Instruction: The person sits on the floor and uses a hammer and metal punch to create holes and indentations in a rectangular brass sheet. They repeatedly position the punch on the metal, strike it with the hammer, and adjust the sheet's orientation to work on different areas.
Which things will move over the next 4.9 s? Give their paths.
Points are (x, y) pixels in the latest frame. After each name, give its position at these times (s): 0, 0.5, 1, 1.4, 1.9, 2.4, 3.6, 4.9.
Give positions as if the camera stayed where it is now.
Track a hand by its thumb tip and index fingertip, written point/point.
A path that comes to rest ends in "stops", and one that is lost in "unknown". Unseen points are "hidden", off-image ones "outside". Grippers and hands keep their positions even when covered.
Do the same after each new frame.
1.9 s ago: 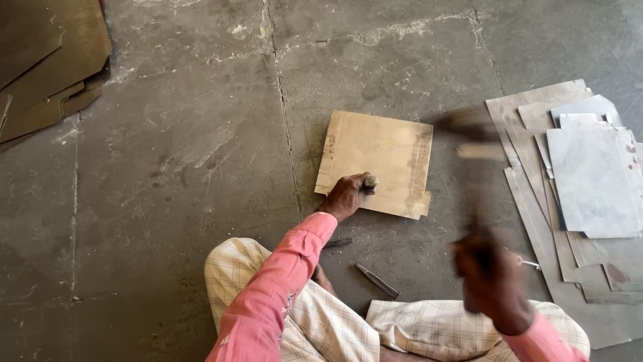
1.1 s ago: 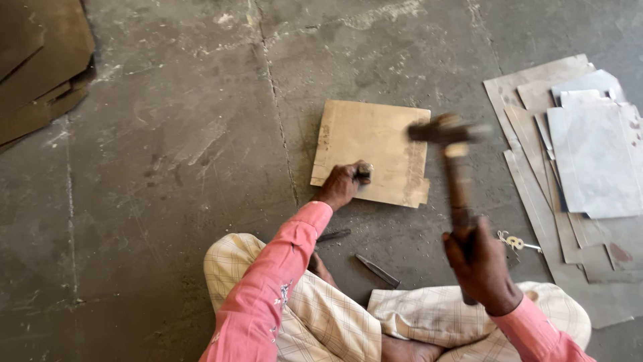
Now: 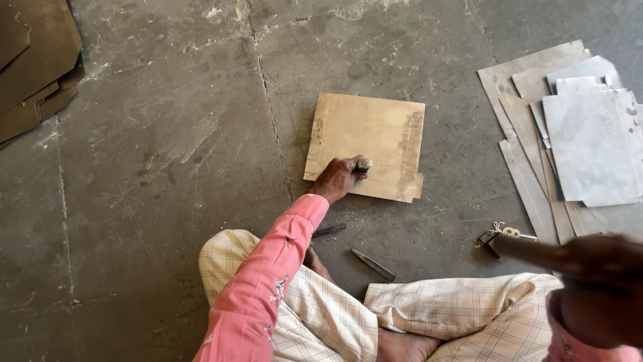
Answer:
ball-peen hammer: (573, 259) (450, 184) (405, 194) (444, 202) (428, 210) (431, 204) (445, 178) (457, 187)
flat steel chisel punch: (362, 167) (356, 159) (361, 168) (337, 158) (343, 159) (348, 160) (341, 159) (358, 155)
left hand: (366, 172)/(365, 165) (355, 168)/(362, 161) (367, 171)/(367, 164) (346, 154)/(343, 149) (354, 164)/(348, 156) (357, 167)/(351, 158) (349, 163)/(345, 156) (364, 161)/(361, 152)
right hand: (569, 267)/(568, 267) (443, 235)/(460, 233) (433, 226)/(440, 227) (442, 246)/(453, 248) (428, 250)/(438, 251) (431, 246)/(441, 244) (440, 229)/(452, 224) (452, 240)/(461, 237)

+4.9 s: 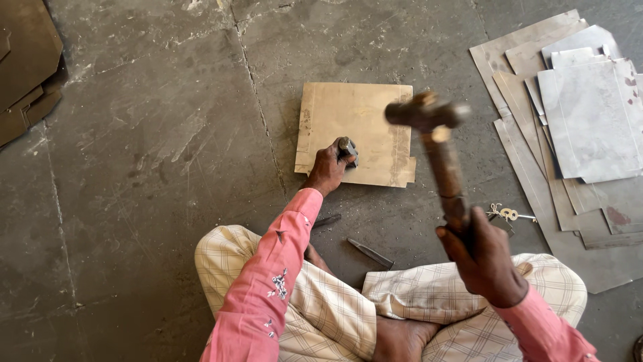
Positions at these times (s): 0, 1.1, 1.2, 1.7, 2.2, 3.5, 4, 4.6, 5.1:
ball-peen hammer: (445, 176) (403, 173) (422, 165) (427, 166) (418, 104) (420, 132) (413, 133) (447, 87) (423, 106)
notched brass sheet: (356, 133) (356, 133) (356, 133) (356, 133) (346, 92) (355, 84) stops
flat steel chisel punch: (347, 150) (354, 147) (346, 148) (287, 158) (294, 120) (355, 103) (343, 94) (353, 95) (349, 95)
left hand: (354, 156)/(350, 146) (355, 151)/(357, 144) (341, 139)/(351, 136) (301, 151)/(300, 154) (310, 120)/(296, 124) (360, 107)/(359, 96) (355, 96)/(346, 81) (356, 98)/(355, 87) (358, 99)/(360, 89)
right hand: (442, 229)/(451, 226) (428, 214)/(440, 214) (433, 215)/(449, 214) (406, 195)/(413, 190) (398, 127)/(406, 123) (416, 165)/(426, 167) (407, 163)/(411, 162) (441, 144)/(441, 142) (423, 150)/(432, 148)

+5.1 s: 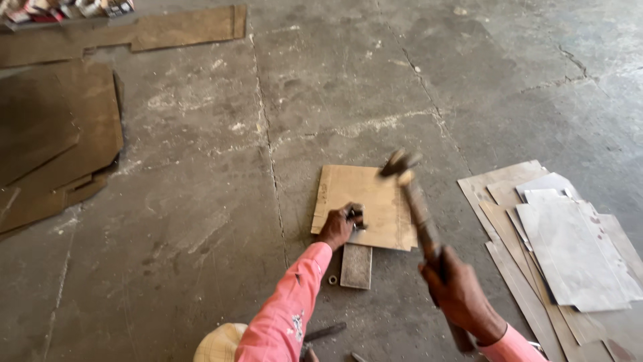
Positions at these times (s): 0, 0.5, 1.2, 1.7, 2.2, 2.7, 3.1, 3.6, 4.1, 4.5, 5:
ball-peen hammer: (424, 229) (420, 270) (451, 321) (410, 295) (474, 327) (476, 305) (414, 285) (416, 295) (400, 294) (394, 285) (411, 269)
notched brass sheet: (365, 206) (365, 206) (355, 219) (311, 215) (294, 233) (376, 259) (389, 265) stops
flat steel chisel punch: (356, 215) (358, 224) (404, 359) (428, 361) outside (451, 342) (393, 319) (344, 253) (350, 253) (344, 256) (350, 253)
left hand: (363, 219)/(366, 211) (363, 218)/(363, 212) (357, 236)/(356, 229) (283, 197)/(272, 193) (256, 205)/(254, 211) (339, 236)/(332, 239) (374, 263)/(374, 266) (342, 239)/(336, 239) (348, 242)/(336, 245) (339, 248)/(325, 252) (346, 239)/(331, 241)
right hand: (427, 270)/(435, 269) (415, 311)/(423, 311) (415, 340)/(431, 339) (392, 330)/(415, 328) (451, 348)/(461, 342) (449, 335)/(456, 333) (396, 318)/(406, 316) (409, 329)/(412, 321) (397, 337)/(403, 333) (399, 325)/(411, 324) (410, 306)/(417, 309)

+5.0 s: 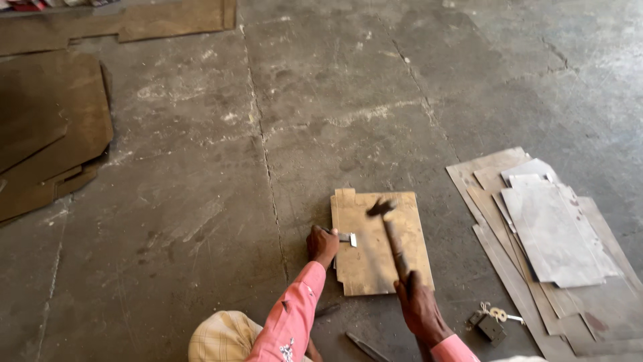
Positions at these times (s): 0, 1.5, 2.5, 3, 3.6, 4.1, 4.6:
ball-peen hammer: (396, 249) (377, 251) (423, 301) (379, 251) (409, 316) (415, 311) (411, 315)
notched brass sheet: (381, 242) (381, 242) (377, 241) (375, 230) (364, 217) (364, 200) (334, 208)
flat steel chisel punch: (340, 236) (336, 240) (272, 253) (272, 253) (272, 253) (272, 253) (279, 255)
left hand: (334, 226)/(320, 228) (331, 228)/(311, 230) (339, 235)/(327, 230) (338, 232)/(324, 231) (328, 197)/(321, 196) (398, 195)/(397, 195) (287, 247)/(267, 258)
right hand: (395, 283)/(402, 285) (387, 282)/(398, 281) (398, 307)/(400, 300) (395, 295)/(401, 270) (417, 360)/(419, 344) (425, 349)/(418, 341) (414, 340)/(416, 330)

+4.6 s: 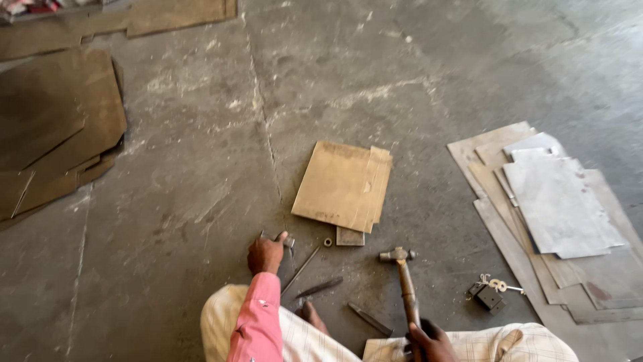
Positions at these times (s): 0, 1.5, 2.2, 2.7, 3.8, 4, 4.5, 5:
ball-peen hammer: (408, 296) (404, 297) (514, 242) (498, 194) (488, 186) (391, 203) (404, 269) (362, 225)
notched brass sheet: (343, 186) (343, 186) (343, 186) (343, 186) (343, 186) (343, 186) (343, 186) (304, 175)
flat steel chisel punch: (279, 239) (338, 207) (339, 211) (340, 210) (339, 203) (343, 202) (331, 257) (341, 292)
left hand: (287, 232)/(269, 243) (346, 214)/(343, 201) (348, 217)/(345, 207) (348, 218)/(344, 212) (346, 214)/(344, 205) (349, 215)/(346, 208) (339, 258)/(334, 256) (312, 228)/(307, 234)
right hand: (410, 319)/(413, 310) (405, 327)/(402, 326) (438, 261)/(444, 251) (443, 233)/(442, 234) (448, 230)/(448, 227) (396, 246)/(403, 241) (403, 295)/(406, 294) (380, 268)/(380, 235)

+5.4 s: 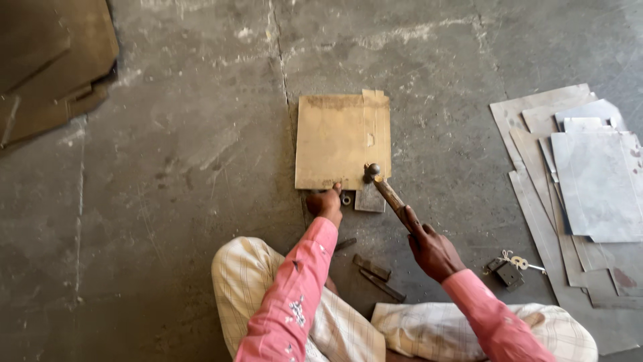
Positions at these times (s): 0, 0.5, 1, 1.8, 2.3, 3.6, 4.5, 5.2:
ball-peen hammer: (396, 205) (407, 217) (420, 280) (424, 313) (424, 313) (499, 230) (449, 224) (466, 203)
notched brass sheet: (343, 141) (345, 140) (342, 144) (364, 158) (410, 209) (409, 153) stops
flat steel chisel punch: (372, 267) (372, 267) (372, 267) (372, 267) (372, 267) (385, 266) (378, 171) (378, 174)
left hand: (338, 184)/(331, 189) (339, 184)/(329, 188) (339, 186)/(328, 188) (313, 178)/(314, 172) (334, 153)/(325, 137) (382, 265)/(383, 261) (383, 180)/(382, 167) (385, 185)/(381, 174)
right hand: (410, 240)/(412, 207) (423, 256)/(424, 222) (425, 305)/(428, 278) (448, 259)/(455, 244) (446, 234)/(439, 230) (479, 262)/(489, 253) (453, 272)/(458, 271) (469, 266)/(477, 263)

